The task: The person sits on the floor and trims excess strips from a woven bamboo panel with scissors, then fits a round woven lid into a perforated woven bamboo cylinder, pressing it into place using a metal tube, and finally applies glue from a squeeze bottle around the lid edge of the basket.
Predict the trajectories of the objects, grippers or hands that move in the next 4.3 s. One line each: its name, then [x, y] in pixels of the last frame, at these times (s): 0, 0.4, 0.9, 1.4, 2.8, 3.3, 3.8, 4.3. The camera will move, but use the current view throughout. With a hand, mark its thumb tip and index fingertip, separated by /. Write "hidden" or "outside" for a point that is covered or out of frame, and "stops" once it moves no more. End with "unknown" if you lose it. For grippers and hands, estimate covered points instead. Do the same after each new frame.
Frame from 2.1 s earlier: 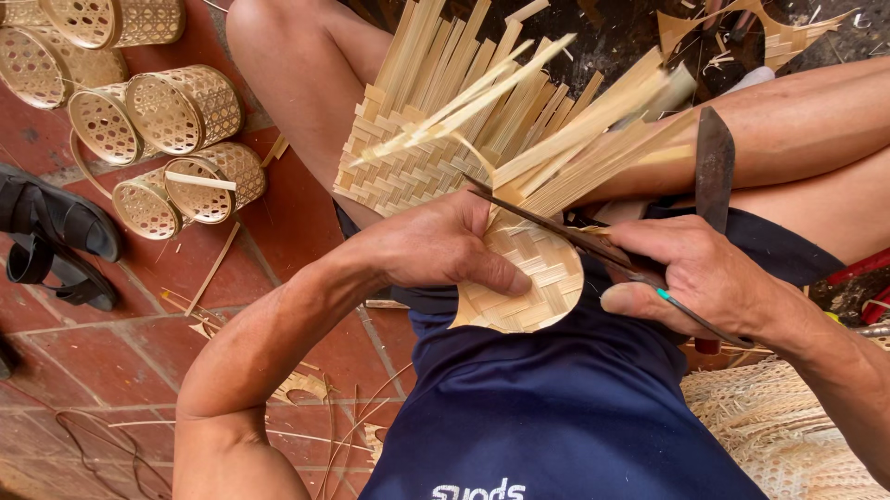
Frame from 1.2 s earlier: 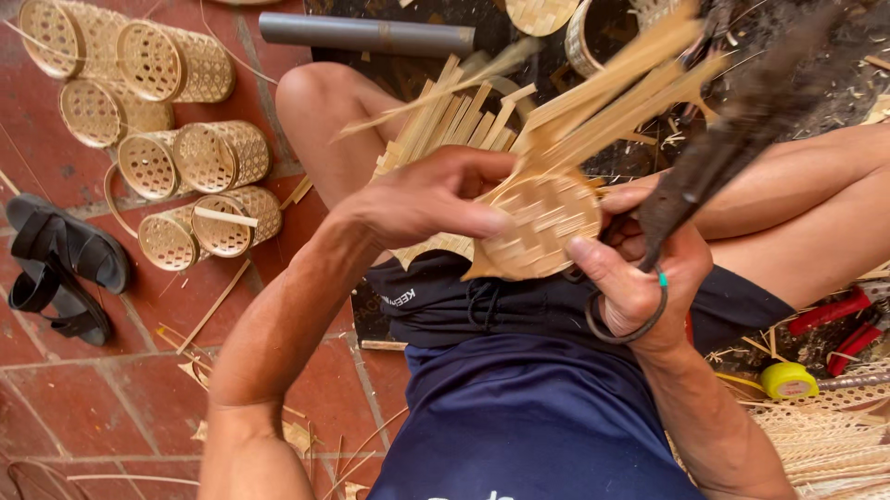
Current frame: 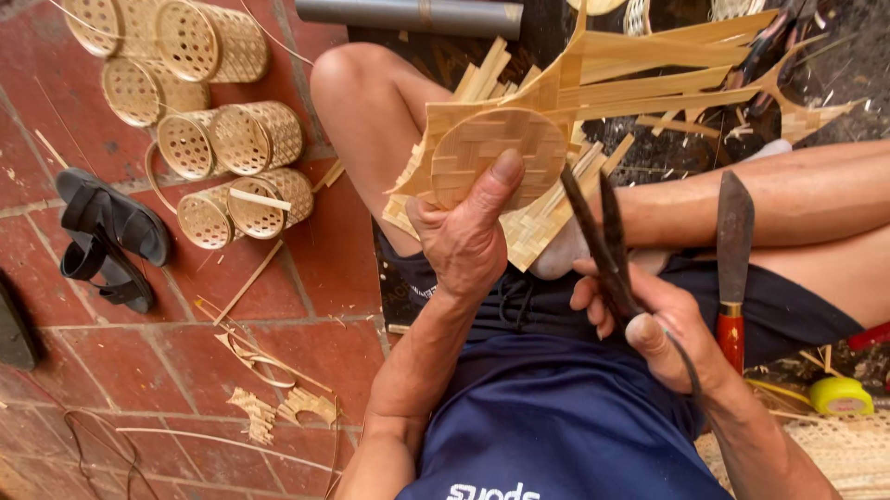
large black scissors: [616, 278] [623, 252] [625, 245] [622, 241] [605, 262] stops
round woven bamboo disc: [498, 161] [546, 207] [551, 213] [545, 222] [529, 253] [532, 264] [532, 271] [528, 287]
rounded woven bamboo piece: [506, 144] [553, 191] [560, 197] [554, 207] [528, 239] [532, 250] [532, 258] [531, 271]
left hand: [509, 163]/[497, 137] [552, 210]/[548, 189] [558, 218]/[556, 191] [557, 228]/[557, 202] [541, 266]/[554, 233] [546, 278]/[557, 248] [544, 288]/[555, 261] [536, 304]/[566, 247]
right hand: [642, 327]/[582, 264] [632, 309]/[579, 235] [607, 300]/[590, 250] [629, 305]/[596, 271] [611, 308]/[595, 279] [619, 314]/[599, 277] [620, 313]/[601, 266] [614, 318]/[602, 251]

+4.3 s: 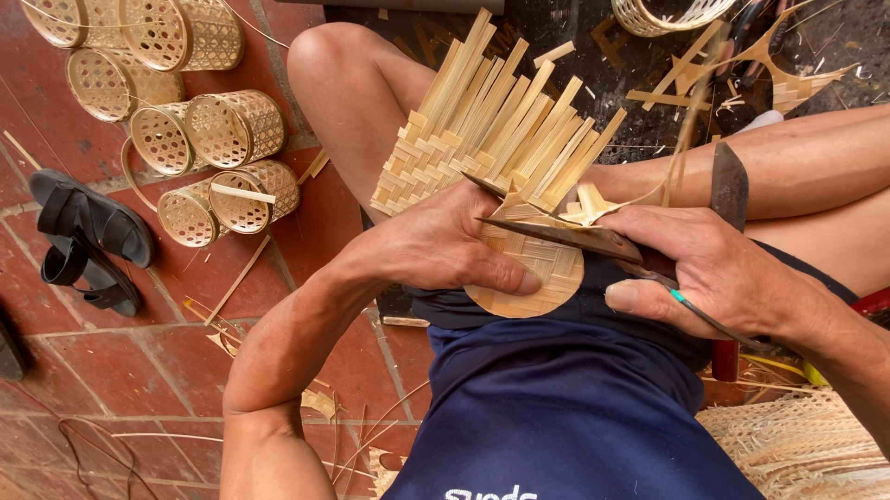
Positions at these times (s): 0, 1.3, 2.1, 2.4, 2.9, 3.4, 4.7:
large black scissors: [605, 246] [803, 207] [660, 206] [666, 205] [659, 219] [667, 235] [672, 273]
round woven bamboo disc: [524, 269] [584, 160] [572, 189] [585, 203] [576, 220] [584, 240] [602, 285]
rounded woven bamboo piece: [527, 253] [595, 136] [582, 174] [589, 192] [577, 211] [580, 232] [594, 275]
left hand: [533, 287]/[562, 226] [601, 167]/[592, 126] [592, 197]/[600, 176] [605, 208]/[615, 178] [599, 235]/[611, 196] [601, 257]/[618, 217] [609, 311]/[623, 271]
right hand: [614, 298]/[600, 229] [619, 197]/[687, 168] [674, 292]/[616, 206] [673, 289]/[632, 236] [688, 301]/[640, 220] [671, 289]/[651, 225] [679, 336]/[679, 240]

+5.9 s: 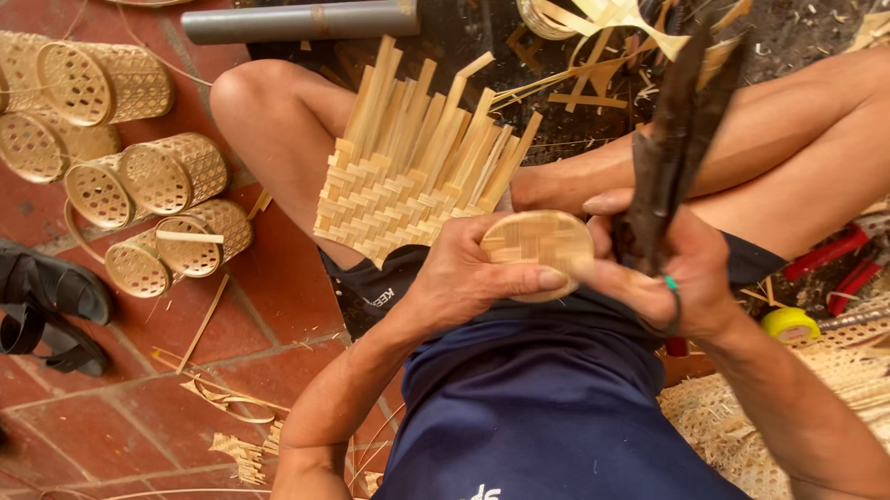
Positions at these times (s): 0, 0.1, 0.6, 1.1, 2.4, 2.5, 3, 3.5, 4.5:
large black scissors: [661, 181] [672, 170] [775, 200] [755, 189] [463, 114] [448, 118] [439, 120] [435, 129] [542, 218]
round woven bamboo disc: [538, 253] [541, 248] [552, 193] outside stops
rounded woven bamboo piece: [541, 250] [547, 245] [631, 203] [626, 198] [408, 173] [406, 172] [406, 173] [403, 179] [246, 127]
woven bamboo panel with loose strips: [403, 181] [403, 181] [403, 181] [403, 181] [411, 150] [412, 146] [415, 149] [414, 145] [259, 64]
left hand: [552, 277]/[563, 235] [548, 259]/[566, 236] [557, 181]/[574, 164] outside [369, 185]/[395, 164] [375, 188]/[396, 163] [378, 186]/[398, 159] [400, 183]/[397, 153] [237, 160]/[211, 129]
right hand: [580, 269]/[595, 196] [590, 258]/[612, 200] [679, 225]/[702, 194] [676, 212]/[697, 182] [440, 152]/[443, 116] [437, 146]/[436, 118] [435, 150]/[429, 119] [422, 154]/[419, 116] [493, 257]/[494, 208]

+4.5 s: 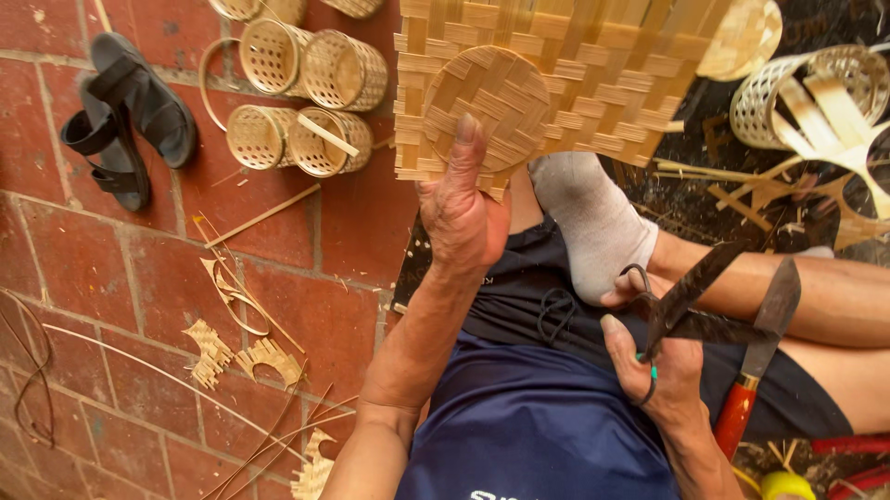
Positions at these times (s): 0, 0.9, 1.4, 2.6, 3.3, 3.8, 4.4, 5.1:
large black scissors: [674, 317] [681, 285] [691, 281] [677, 292] [666, 303] [655, 317] [670, 331] [665, 335]
rounded woven bamboo piece: [487, 108] [673, 198] [661, 207] [642, 231] [628, 249] [625, 260] [625, 282] [625, 297]
woven bamboo panel with loose strips: [549, 69] [792, 184] [771, 205] [747, 234] [734, 247] [731, 257] [722, 270] [711, 277]
left hand: [468, 132]/[448, 91] [634, 221]/[636, 193] [637, 218]/[635, 197] [621, 234]/[615, 206] [607, 251]/[608, 223] [608, 260]/[608, 227] [609, 281]/[617, 250] [616, 292]/[631, 265]
right hand: [606, 326]/[629, 284] [640, 358]/[627, 279] [670, 355]/[624, 289] [669, 375]/[621, 297] [683, 395]/[605, 322] [657, 399]/[604, 330] [725, 424]/[615, 340] [694, 427]/[626, 348]

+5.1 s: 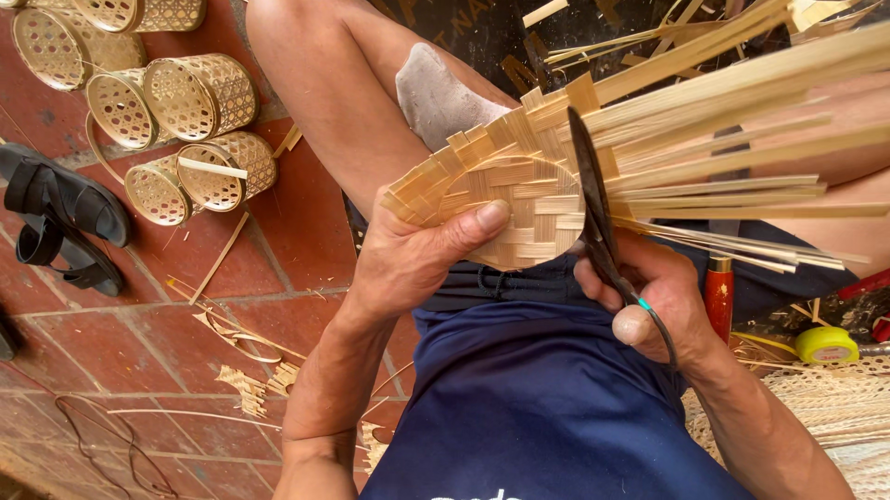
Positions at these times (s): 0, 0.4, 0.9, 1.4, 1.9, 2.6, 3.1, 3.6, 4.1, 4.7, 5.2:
large black scissors: [598, 229] [603, 231] [605, 234] [599, 238] [598, 248] [614, 237] [746, 86] [843, 143] [838, 117] [743, 129] [583, 241]
rounded woven bamboo piece: [512, 211] [520, 225] [515, 237] [504, 250] [504, 262] [479, 252] [501, 198] [540, 148] [540, 82] [445, 103] [379, 89]
woven bamboo panel with loose strips: [535, 164] [527, 181] [534, 195] [522, 202] [512, 214] [481, 190] [503, 140] [543, 67] [542, 6] [451, 28] [392, 3]
left hand: [495, 210]/[512, 171] [502, 226]/[527, 195] [504, 235]/[527, 215] [501, 247]/[528, 219] [499, 264]/[515, 247] [465, 247]/[505, 193] [498, 208]/[528, 164] [417, 211]/[466, 70] [521, 201]/[507, 127] [453, 104]/[432, 63] [413, 101]/[243, 17]
right hand: [635, 325]/[577, 255] [644, 335]/[591, 265] [653, 335]/[606, 262] [658, 335]/[623, 281] [665, 338]/[614, 264] [682, 328]/[624, 228] [592, 205]/[617, 150] [622, 160]/[711, 110] [621, 108]/[681, 76] [531, 150]/[587, 108] [598, 327]/[554, 229]

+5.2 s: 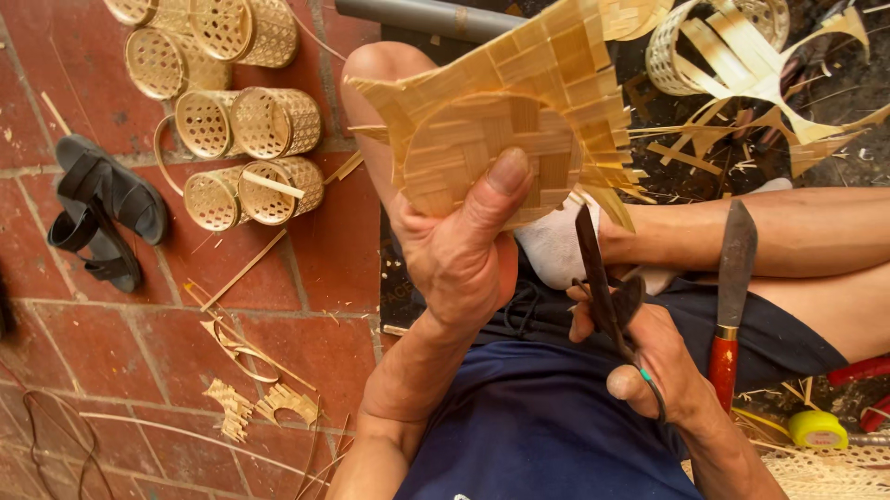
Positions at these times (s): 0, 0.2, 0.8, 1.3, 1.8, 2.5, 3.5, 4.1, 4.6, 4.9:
large black scissors: [609, 303] [630, 300] [690, 298] [693, 309] [690, 309] [672, 317] [669, 316] [668, 321] [793, 358] [799, 210]
rounded woven bamboo piece: [489, 160] [540, 192] [619, 257] [610, 273] [608, 280] [593, 291] [600, 316] [590, 327] [535, 223] [580, 237]
woven bamboo panel with loose strips: [515, 104] [571, 147] [644, 213] [646, 230] [626, 241] [611, 255] [628, 289] [611, 299] [564, 186] [606, 194]
left hand: [518, 172]/[396, 94] [570, 191]/[537, 151] [639, 273]/[650, 255] [629, 292]/[642, 265] [631, 300]/[644, 274] [611, 312]/[629, 286] [613, 344]/[639, 306] [596, 359]/[631, 310] [553, 241]/[575, 208] [596, 264]/[619, 222]
right hand: [622, 380]/[581, 289] [643, 374]/[593, 275] [675, 385]/[622, 297] [696, 396]/[639, 312] [715, 418]/[650, 327] [693, 409]/[638, 317] [710, 413]/[663, 329] [705, 419]/[687, 326] [687, 375]/[698, 331] [648, 278]/[694, 239]

